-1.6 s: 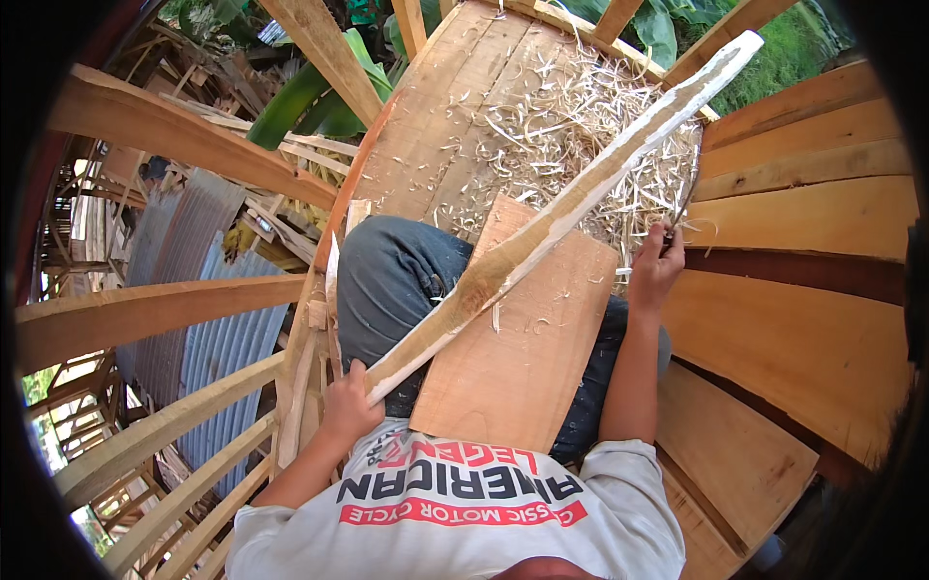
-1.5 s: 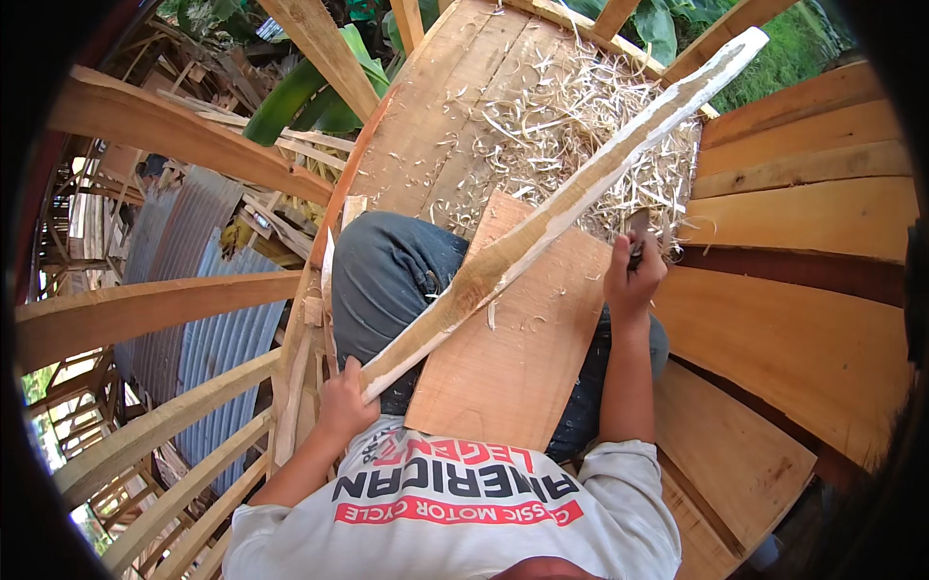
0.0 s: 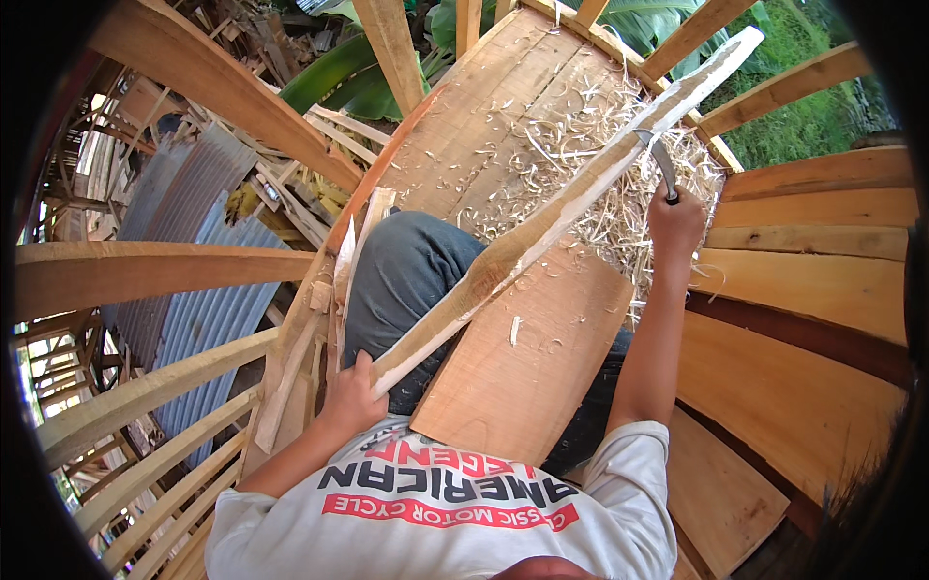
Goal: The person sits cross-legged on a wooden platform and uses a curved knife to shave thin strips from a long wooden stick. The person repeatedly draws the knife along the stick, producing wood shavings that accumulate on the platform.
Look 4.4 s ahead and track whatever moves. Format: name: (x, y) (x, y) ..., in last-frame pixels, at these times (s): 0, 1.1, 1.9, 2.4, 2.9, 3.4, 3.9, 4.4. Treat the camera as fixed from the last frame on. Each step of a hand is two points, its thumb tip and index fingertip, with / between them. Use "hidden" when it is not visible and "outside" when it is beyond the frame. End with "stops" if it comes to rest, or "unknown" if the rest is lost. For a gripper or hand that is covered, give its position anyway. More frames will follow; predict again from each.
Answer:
long wooden stick: (559, 215) (570, 221) (568, 226) stops
curved knife: (663, 162) (645, 228) (654, 221) (636, 226) (640, 219) (672, 201) (689, 202) (658, 227)
left hand: (380, 389)/(367, 370) (355, 388)/(352, 358) stops
right hand: (663, 186)/(668, 196) (633, 271)/(632, 282) (624, 261)/(624, 253) (635, 252)/(642, 238) (613, 256)/(617, 243) (644, 231)/(650, 227) (655, 231)/(663, 230) (637, 269)/(645, 256)

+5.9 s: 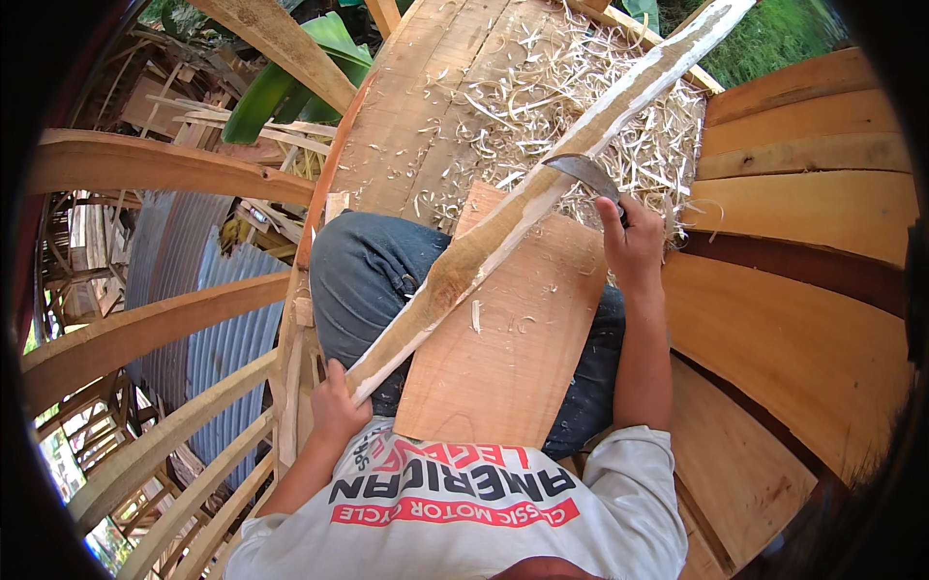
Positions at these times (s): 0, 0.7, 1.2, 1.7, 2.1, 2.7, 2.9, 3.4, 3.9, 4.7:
long wooden stick: (541, 191) (540, 193) (530, 194) (544, 207) (536, 202) (516, 198) (514, 200) (499, 197) (490, 212) (499, 219)
curved knife: (595, 177) (573, 211) (606, 165) (667, 190) (529, 260) (513, 252) (612, 168) (506, 222) (468, 261) (594, 240)
left hand: (362, 390)/(343, 374) (364, 389)/(343, 372) (361, 392)/(342, 375) (364, 391)/(344, 372) (362, 394)/(345, 372) (362, 397)/(351, 359) (365, 395)/(354, 358) (360, 404)/(357, 375) (363, 404)/(364, 372) (387, 400)/(360, 372)
right hand: (593, 200)/(614, 222) (572, 227)/(600, 247) (605, 186)/(621, 217) (643, 199)/(652, 233) (551, 264)/(563, 258) (549, 246)/(561, 249) (601, 195)/(606, 218) (519, 249)/(541, 248) (479, 281)/(526, 288) (589, 259)/(611, 284)

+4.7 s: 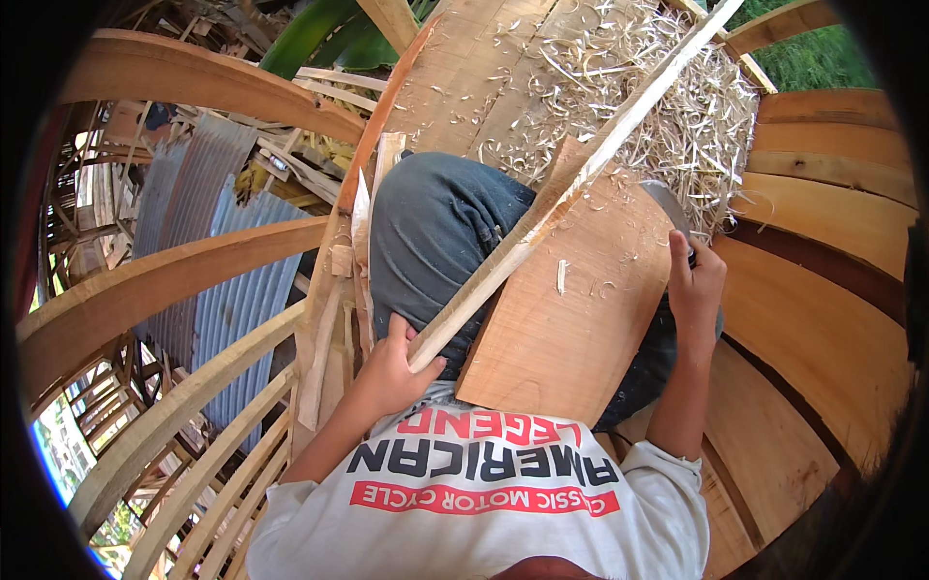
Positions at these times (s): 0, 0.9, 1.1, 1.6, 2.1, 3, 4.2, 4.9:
long wooden stick: (576, 177) (580, 191) (584, 188) (593, 195) (580, 195) (594, 195) (654, 226) (629, 230)
curved knife: (672, 212) (565, 272) (573, 267) (749, 215) (559, 271) (676, 255) (635, 264) (620, 248)
left hand: (440, 361)/(410, 329) (457, 355)/(423, 345) (463, 356)/(426, 343) (459, 358)/(426, 345) (461, 359)/(425, 347) (466, 358)/(430, 343) (485, 379)/(466, 343) (472, 413)/(488, 365)
right hand: (669, 230)/(681, 258) (572, 291)/(619, 301) (581, 284)/(627, 296) (728, 234)/(731, 257) (569, 290)/(619, 301) (673, 272)/(687, 290) (579, 303)/(583, 279) (593, 290)/(583, 277)

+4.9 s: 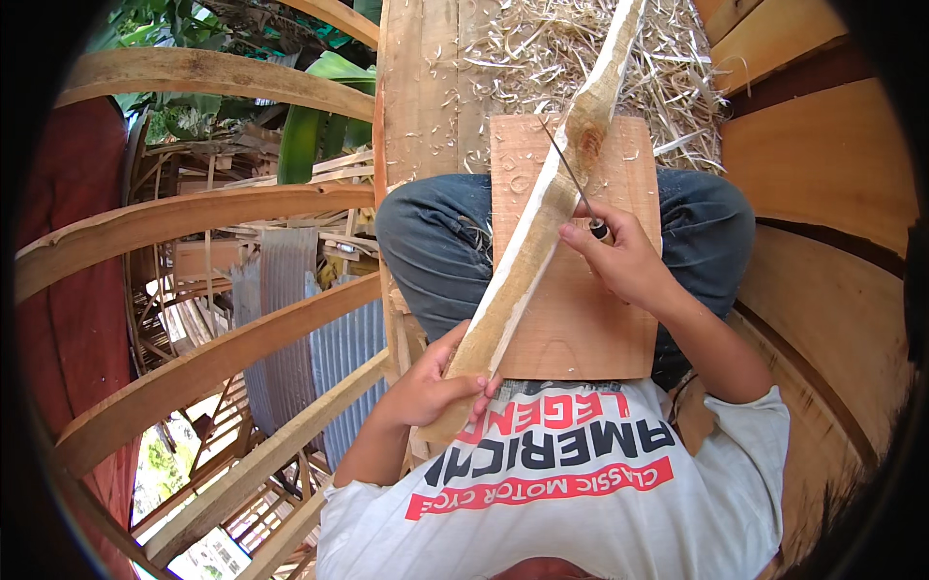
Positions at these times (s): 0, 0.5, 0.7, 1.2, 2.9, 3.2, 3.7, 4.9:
long wooden stick: (569, 162) (563, 106) (565, 39) (677, 72) (600, 127) (581, 114) (592, 116) (578, 98)
curved knife: (575, 183) (556, 228) (556, 192) (773, 52) (583, 212) (576, 192) (563, 223) (554, 200)
left hand: (491, 380)/(502, 335) (479, 357)/(484, 314) (464, 334)/(463, 300) (465, 354)/(461, 328) (504, 319)/(486, 307) stops
right hand: (564, 231)/(561, 226) (529, 273)/(522, 254) (526, 238)/(519, 230) (711, 82)/(700, 60) (595, 226)/(650, 223) (588, 206)/(645, 205) (584, 222)/(636, 221) (558, 211)/(614, 204)

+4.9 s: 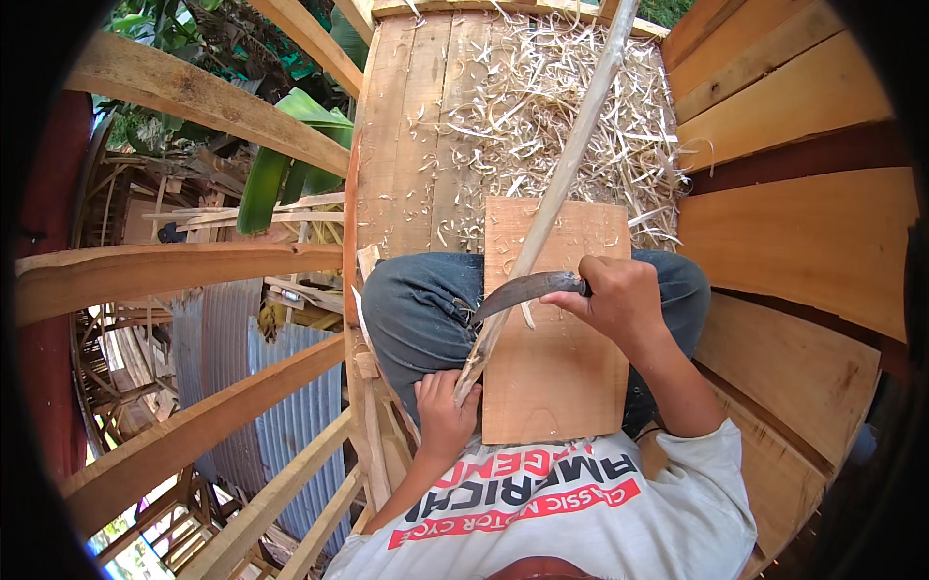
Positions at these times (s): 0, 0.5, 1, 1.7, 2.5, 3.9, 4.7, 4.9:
long wooden stick: (562, 181) (565, 175) (553, 173) (540, 165) (531, 166) (503, 158) (492, 153) (497, 149)
curved knife: (540, 284) (626, 125) (550, 230) (535, 245) (608, 66) (523, 217) (527, 89) (541, 58)
right hand: (546, 296)/(593, 288) (620, 156)/(658, 180) (556, 244)/(608, 238) (547, 260)/(602, 248) (602, 104)/(631, 140) (536, 218)/(580, 215) (530, 107)/(589, 122) (565, 53)/(608, 94)

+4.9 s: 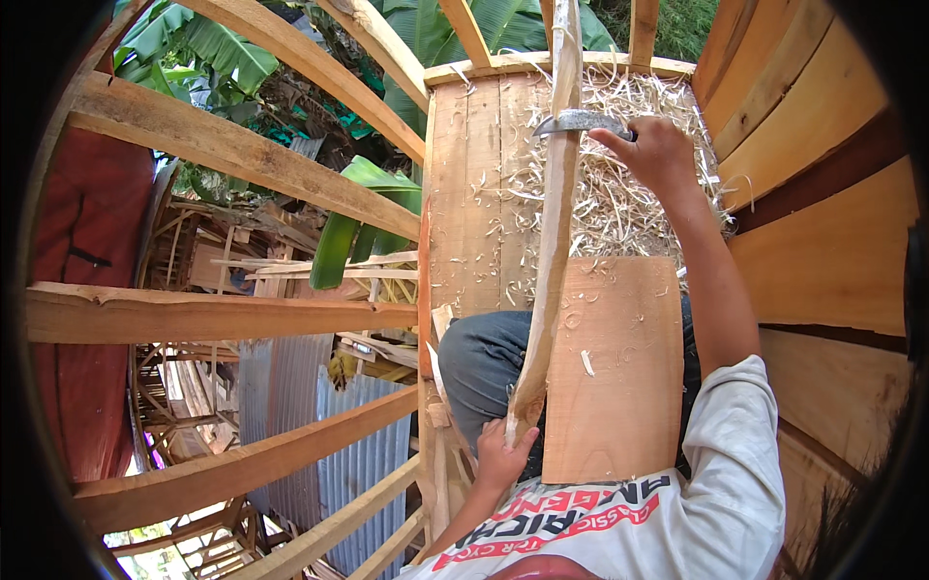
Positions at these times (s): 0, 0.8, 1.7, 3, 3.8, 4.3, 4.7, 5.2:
long wooden stick: (557, 210) (574, 196) (620, 249) (644, 263) (594, 285) (600, 296) (597, 299) (601, 311)
curved knife: (586, 122) (598, 254) (657, 202) (695, 167) (597, 319) (696, 214) (607, 299) (707, 183)
left hand: (538, 430)/(525, 422) (540, 432)/(527, 427) (574, 404)/(559, 358) (599, 387)/(583, 386) (587, 368)/(579, 380) (592, 375)/(587, 378) (591, 373)/(586, 383) (591, 381)/(584, 394)
right hand: (606, 116)/(650, 148) (605, 267)/(624, 272) (618, 256)/(609, 247) (691, 194)/(687, 215) (630, 339)/(644, 336) (703, 243)/(712, 256) (639, 315)/(656, 317) (717, 210)/(721, 227)

